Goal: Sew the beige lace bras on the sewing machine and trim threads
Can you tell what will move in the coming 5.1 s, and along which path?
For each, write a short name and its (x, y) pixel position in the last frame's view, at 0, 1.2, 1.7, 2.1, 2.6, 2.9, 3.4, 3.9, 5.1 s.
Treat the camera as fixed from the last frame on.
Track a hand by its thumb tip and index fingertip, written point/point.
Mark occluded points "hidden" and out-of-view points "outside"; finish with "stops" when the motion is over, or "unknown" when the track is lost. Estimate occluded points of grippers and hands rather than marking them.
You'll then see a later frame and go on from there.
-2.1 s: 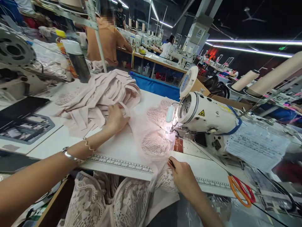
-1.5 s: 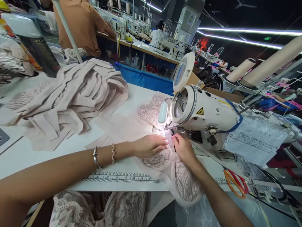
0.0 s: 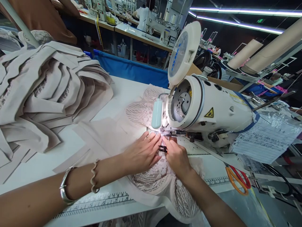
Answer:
beige lace bra: (164, 178) (164, 173) (162, 172) (164, 168) (164, 164) (164, 161) (165, 157) (165, 156) (164, 145)
black and orange thread snips: (163, 149) (164, 145) (175, 162) (177, 157) (170, 150) (170, 149) (172, 149) (176, 148) (173, 146)
left hand: (162, 155)/(162, 139) (152, 148)/(159, 153) unknown
right hand: (170, 144)/(162, 137) (170, 145)/(160, 138) (171, 157)/(171, 160) (177, 155)/(169, 146) (174, 151)/(162, 137) (174, 148)/(162, 137) (173, 145)/(162, 140) (173, 148)/(170, 142) (179, 144)/(163, 138)

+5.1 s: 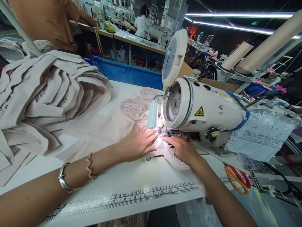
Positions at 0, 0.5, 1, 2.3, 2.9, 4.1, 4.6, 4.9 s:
beige lace bra: (137, 105) (119, 100) (91, 93) outside hidden hidden outside outside
black and orange thread snips: (171, 146) (176, 161) (129, 156) (162, 218) outside hidden outside outside
right hand: (176, 145)/(161, 139) (177, 154)/(170, 151) (129, 136)/(125, 158) (145, 217)/outside outside unknown

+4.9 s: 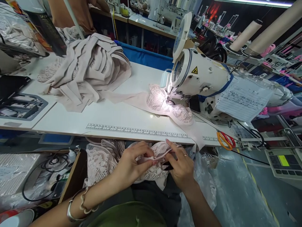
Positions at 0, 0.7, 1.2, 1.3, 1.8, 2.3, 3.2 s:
beige lace bra: (153, 163) (145, 164) (148, 162) (146, 162) (157, 172) (159, 167) (162, 167)
black and orange thread snips: (168, 166) (191, 165) (189, 157) (194, 158) (180, 163) (188, 160) (190, 158)
left hand: (155, 157)/(153, 160) (137, 147)/(137, 148) (137, 148)/(137, 148) (137, 148)/(136, 149) (168, 164)/(162, 171) (167, 156)/(159, 165) (172, 155)/(168, 163)
right hand: (170, 155)/(163, 156) (179, 157)/(183, 165) (179, 153)/(179, 157) (182, 154)/(183, 160) (165, 163)/(168, 163) (174, 158)/(177, 161) (178, 152)/(177, 155)

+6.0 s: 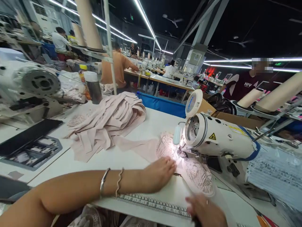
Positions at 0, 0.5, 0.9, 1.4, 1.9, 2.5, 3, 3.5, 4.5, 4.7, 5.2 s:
beige lace bra: (181, 164) (180, 163) (178, 162) (178, 162) (178, 159) (177, 157) (178, 157) (177, 159) (175, 159) stops
black and orange thread snips: (196, 221) (193, 162) (190, 168) (190, 169) (188, 169) (187, 169) (188, 161) (188, 164) (185, 168) (184, 168) (188, 171)
left hand: (170, 177)/(170, 175) (174, 166)/(173, 169) (170, 165)/(174, 166) (168, 163)/(176, 164) (167, 156)/(175, 161) (173, 154)/(173, 158) (177, 162)/(172, 162) (173, 171)/(178, 160) (169, 155)/(175, 158) (170, 152)/(173, 156) (174, 161)/(173, 170)
right hand: (192, 191)/(184, 187) (192, 159)/(190, 157) (193, 166)/(180, 159) (192, 168)/(179, 158) (193, 170)/(179, 158) (193, 169)/(181, 162) (184, 164)/(185, 162) (187, 163)/(185, 160) (192, 167)/(179, 158) (191, 167)/(179, 158) (188, 168)/(181, 166)

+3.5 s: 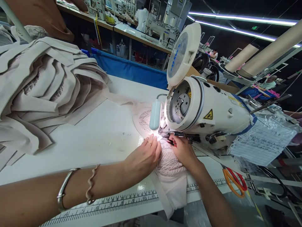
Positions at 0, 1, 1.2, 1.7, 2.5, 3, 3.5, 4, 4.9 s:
beige lace bra: (159, 142) (156, 144) (153, 145) (153, 145) (150, 138) (150, 142) (149, 138) (147, 135) (144, 129)
black and orange thread snips: (170, 142) (167, 148) (167, 148) (171, 151) (173, 154) (174, 157) (174, 156) (173, 156) (175, 157)
left hand: (154, 154)/(160, 142) (149, 139)/(156, 140) (149, 136)/(154, 139) (155, 147)/(154, 156) (151, 146)/(158, 150) (157, 147)/(152, 151) (153, 142)/(153, 148) (154, 142)/(151, 148) (152, 149)/(160, 152)
right hand: (169, 141)/(167, 138) (175, 146)/(161, 138) (174, 146)/(161, 138) (171, 147)/(163, 147) (173, 146)/(160, 145) (167, 148)/(162, 151) (169, 146)/(161, 150) (172, 146)/(161, 148) (170, 146)/(165, 154)

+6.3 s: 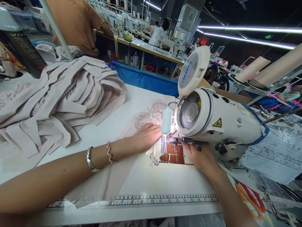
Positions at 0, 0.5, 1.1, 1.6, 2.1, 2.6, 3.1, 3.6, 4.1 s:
beige lace bra: (152, 121) (151, 118) (148, 121) (132, 181) outside outside hidden hidden hidden
black and orange thread snips: hidden hidden (175, 154) (162, 190) outside outside outside outside outside
left hand: (157, 136)/(161, 137) (158, 138)/(158, 135) (135, 123)/(141, 123) (126, 202)/(133, 188) unknown

